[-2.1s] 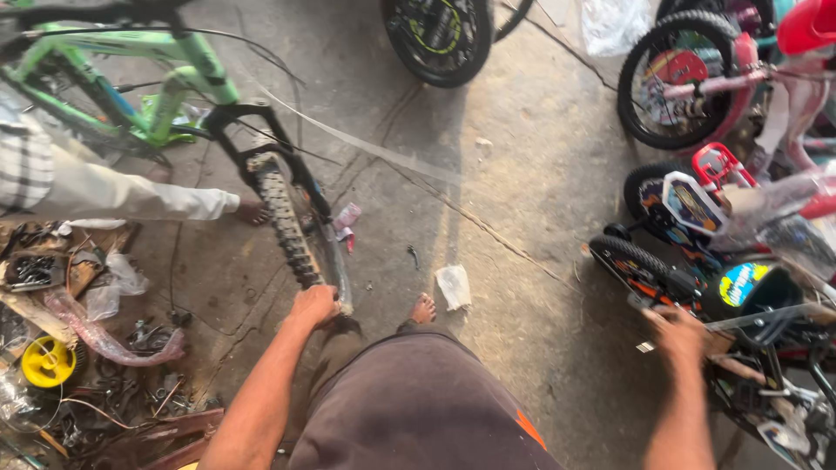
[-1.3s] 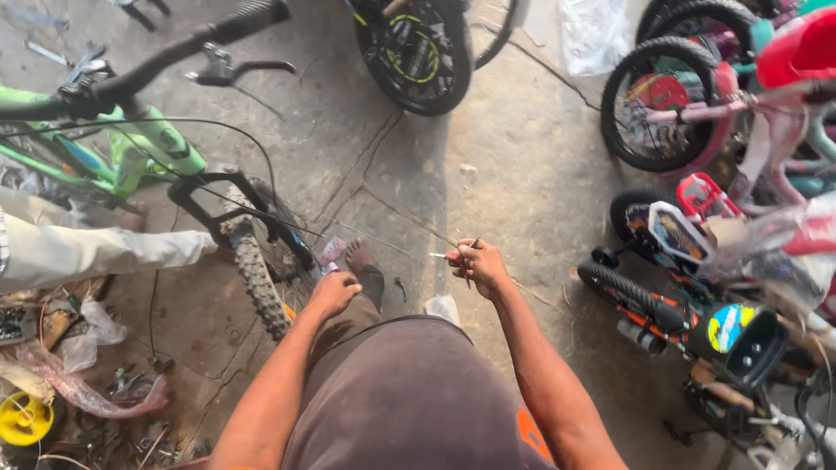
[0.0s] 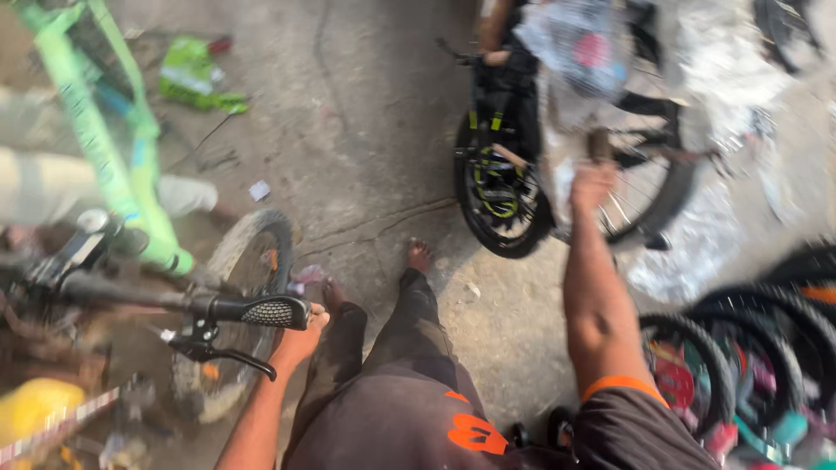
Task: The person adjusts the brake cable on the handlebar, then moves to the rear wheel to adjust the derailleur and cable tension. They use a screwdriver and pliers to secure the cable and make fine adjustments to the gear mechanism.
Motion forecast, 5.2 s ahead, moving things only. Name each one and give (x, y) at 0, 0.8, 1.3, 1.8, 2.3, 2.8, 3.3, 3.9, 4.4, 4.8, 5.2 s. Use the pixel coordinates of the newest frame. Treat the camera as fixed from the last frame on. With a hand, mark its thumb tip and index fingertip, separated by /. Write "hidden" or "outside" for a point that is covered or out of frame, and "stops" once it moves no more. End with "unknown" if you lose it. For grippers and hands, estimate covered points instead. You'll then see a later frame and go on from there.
small oil bottle with red nozzle: (598, 148) (600, 144) (587, 138) (447, 206) (260, 336) (216, 346) (200, 353) (198, 351) (198, 347) (186, 351) (170, 360)
thin steel brake wire: hidden hidden hidden hidden hidden (192, 380) (188, 386) (225, 343) (225, 345) (223, 345) (213, 356)
left hand: (329, 313)/(324, 308) (299, 345)/(293, 348) (299, 336)/(292, 330) (209, 339)/(205, 334) (203, 279)/(219, 281) (220, 273)/(233, 279) (225, 274)/(230, 284) (231, 273)/(234, 281) (230, 273)/(231, 283) (224, 274)/(226, 284) (205, 285)/(211, 296)
right hand: (583, 148)/(601, 148) (591, 133)/(610, 134) (580, 122)/(604, 125) (468, 207)/(450, 175) (248, 351)/(290, 307) (203, 340)/(220, 335) (191, 344)/(198, 345) (187, 343)/(197, 339) (187, 339)/(194, 336) (176, 342)/(178, 337) (166, 353)/(161, 351)

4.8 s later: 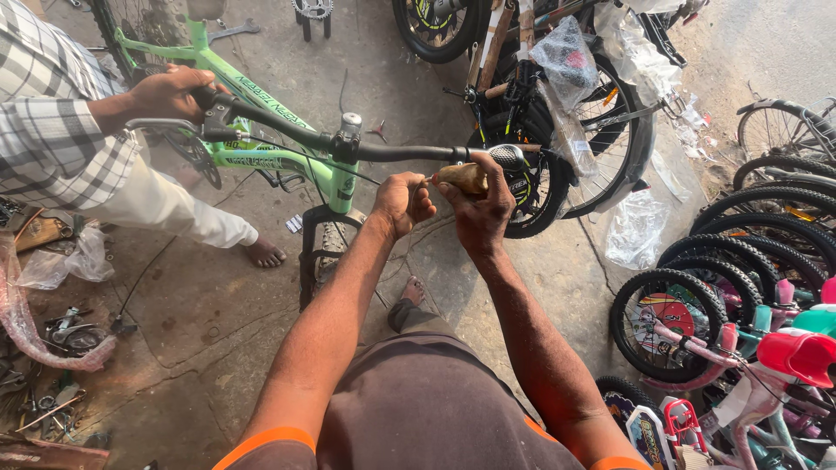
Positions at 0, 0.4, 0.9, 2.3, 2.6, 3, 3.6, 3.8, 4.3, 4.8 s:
small oil bottle with red nozzle: (461, 178) (447, 189) (460, 176) (458, 317) (475, 384) (484, 464) outside outside outside outside
thin steel brake wire: (411, 245) (407, 254) (419, 176) (411, 269) (420, 326) (426, 393) outside outside outside outside
left hand: (420, 174)/(424, 181) (410, 181)/(416, 188) (419, 167)/(423, 175) (409, 295)/(419, 304) (422, 362)/(431, 369) (421, 430)/(433, 435) outside outside outside outside
right hand: (442, 183)/(469, 155) (431, 197)/(456, 168) (440, 181)/(470, 154) (446, 325)/(468, 301) (460, 390)/(481, 367) outside/(489, 452) outside outside outside outside

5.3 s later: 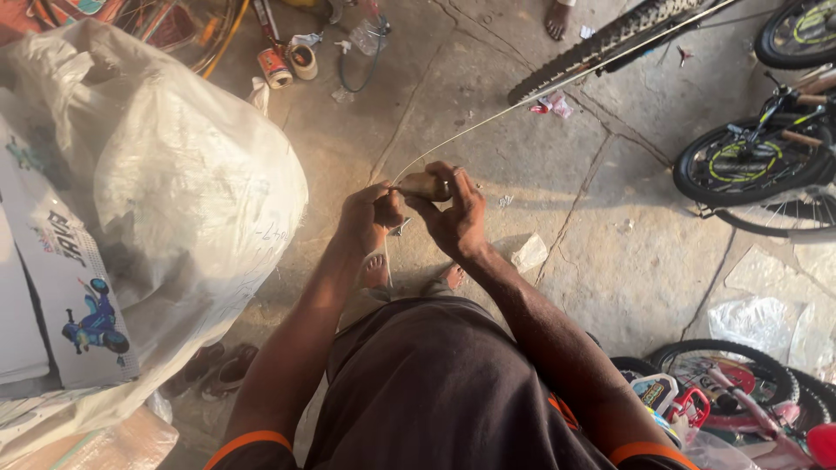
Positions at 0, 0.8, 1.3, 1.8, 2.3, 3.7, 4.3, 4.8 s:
small oil bottle with red nozzle: (425, 187) (383, 199) (586, 190) (647, 177) (693, 184) (782, 65) (821, 105) hidden
thin steel brake wire: (457, 134) (449, 147) (532, 137) (587, 144) (657, 133) (760, 39) (752, 44) (694, 86)
left hand: (388, 177)/(394, 183) (344, 210)/(353, 216) (475, 169)/(471, 173) (566, 153)/(558, 160) (630, 125)/(621, 130) (740, 67)/(732, 69) outside outside
right hand: (407, 200)/(429, 169) (373, 216)/(386, 175) (599, 178)/(596, 174) (667, 164)/(646, 167) (710, 168)/(695, 169) (778, 65)/(780, 54) (807, 96)/(815, 92) (805, 190)/(811, 189)

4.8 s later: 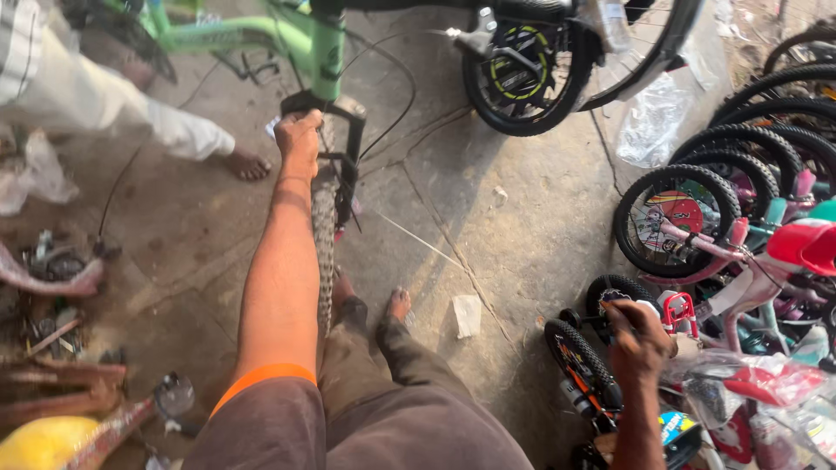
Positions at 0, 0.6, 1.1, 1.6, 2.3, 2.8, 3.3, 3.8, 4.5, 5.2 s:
thin steel brake wire: (428, 245) hidden hidden (482, 362) (447, 251) (457, 258) (454, 257) (453, 257) (455, 256) (445, 252)
black brake cable housing: hidden hidden (373, 143) (375, 144) (377, 145) (385, 154) stops
left hand: (318, 102)/(319, 110) (326, 156)/(329, 161) (381, 124)/(375, 122) (310, 170)/(304, 169) (405, 169)/(407, 173) (417, 188)/(420, 191) (416, 190)/(419, 192) unknown
right hand: (613, 310)/(616, 304) (725, 332)/(731, 336) (702, 370)/(703, 375) outside (460, 277)/(464, 278) (469, 286)/(472, 286) (466, 282)/(468, 285) (465, 283)/(467, 284) (468, 284)/(469, 283) (463, 274)/(455, 285)

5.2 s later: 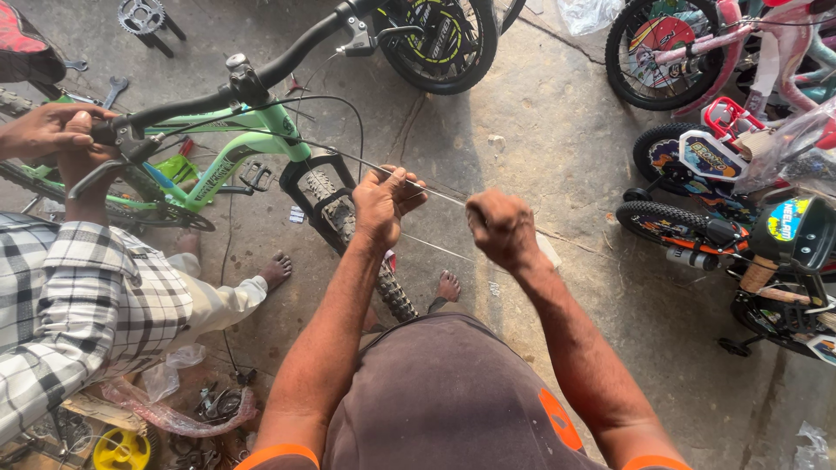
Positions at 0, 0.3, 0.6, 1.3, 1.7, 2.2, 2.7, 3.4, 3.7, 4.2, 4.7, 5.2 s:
thin steel brake wire: (449, 198) (422, 196) (423, 203) (437, 213) (417, 204) (414, 195) (402, 196) (391, 231) (396, 189) (398, 200) (391, 180) (376, 151)
black brake cable housing: (359, 161) (359, 169) (359, 176) (366, 183) (360, 184) (347, 181) (292, 178) (288, 186) (315, 193) (350, 206) (351, 191) (279, 195)
left hand: (400, 172)/(399, 171) (400, 181)/(397, 180) (401, 190)/(401, 189) (410, 192)/(408, 196) (400, 189)/(396, 193) (385, 179)/(383, 181) (359, 180)/(358, 181) (344, 187)/(344, 191) (346, 180)/(346, 181) (356, 190)/(359, 194) (357, 169)/(358, 172) (310, 164)/(308, 171)
right hand: (474, 205)/(474, 216) (432, 198)/(435, 200) (432, 205)/(435, 204) (451, 218)/(454, 220) (423, 211)/(425, 204) (431, 204)/(429, 196) (422, 202)/(419, 202) (423, 225)/(420, 210) (424, 209)/(436, 197) (418, 205)/(414, 203) (408, 186)/(405, 187) (394, 150)/(390, 146)

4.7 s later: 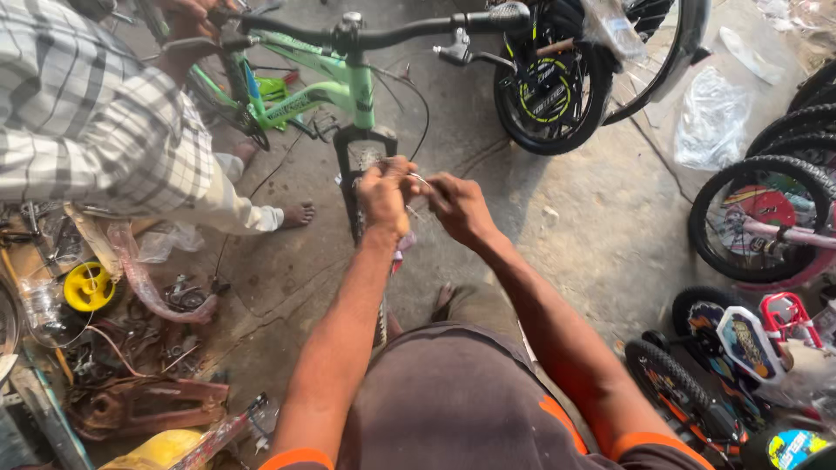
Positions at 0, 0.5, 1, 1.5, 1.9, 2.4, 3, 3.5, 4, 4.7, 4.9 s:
thin steel brake wire: (421, 180) (422, 149) (388, 123) (370, 121) (369, 126) (354, 121) (424, 55) (386, 53) (396, 79) (425, 83) (425, 85)
black brake cable housing: (381, 170) (320, 138) (315, 120) (304, 139) (280, 142) (281, 137) (273, 100) (313, 72) (304, 71) (341, 68) (347, 68)
left hand: (397, 155)/(397, 158) (360, 129)/(356, 133) (327, 111)/(330, 117) (332, 124)/(337, 128) (299, 126)/(303, 132) (292, 122)/(296, 130) (303, 80)/(305, 90) (367, 50)/(362, 59) (349, 66)/(349, 70) (410, 64)/(408, 69) (412, 69)/(411, 73)
right hand: (432, 194)/(429, 193) (436, 156)/(436, 152) (411, 130)/(405, 131) (392, 121)/(390, 122) (392, 135)/(383, 133) (375, 125)/(373, 124) (359, 87)/(360, 86) (409, 53)/(396, 43) (412, 70)/(402, 59) (449, 28)/(439, 12) (448, 20)/(438, 12)

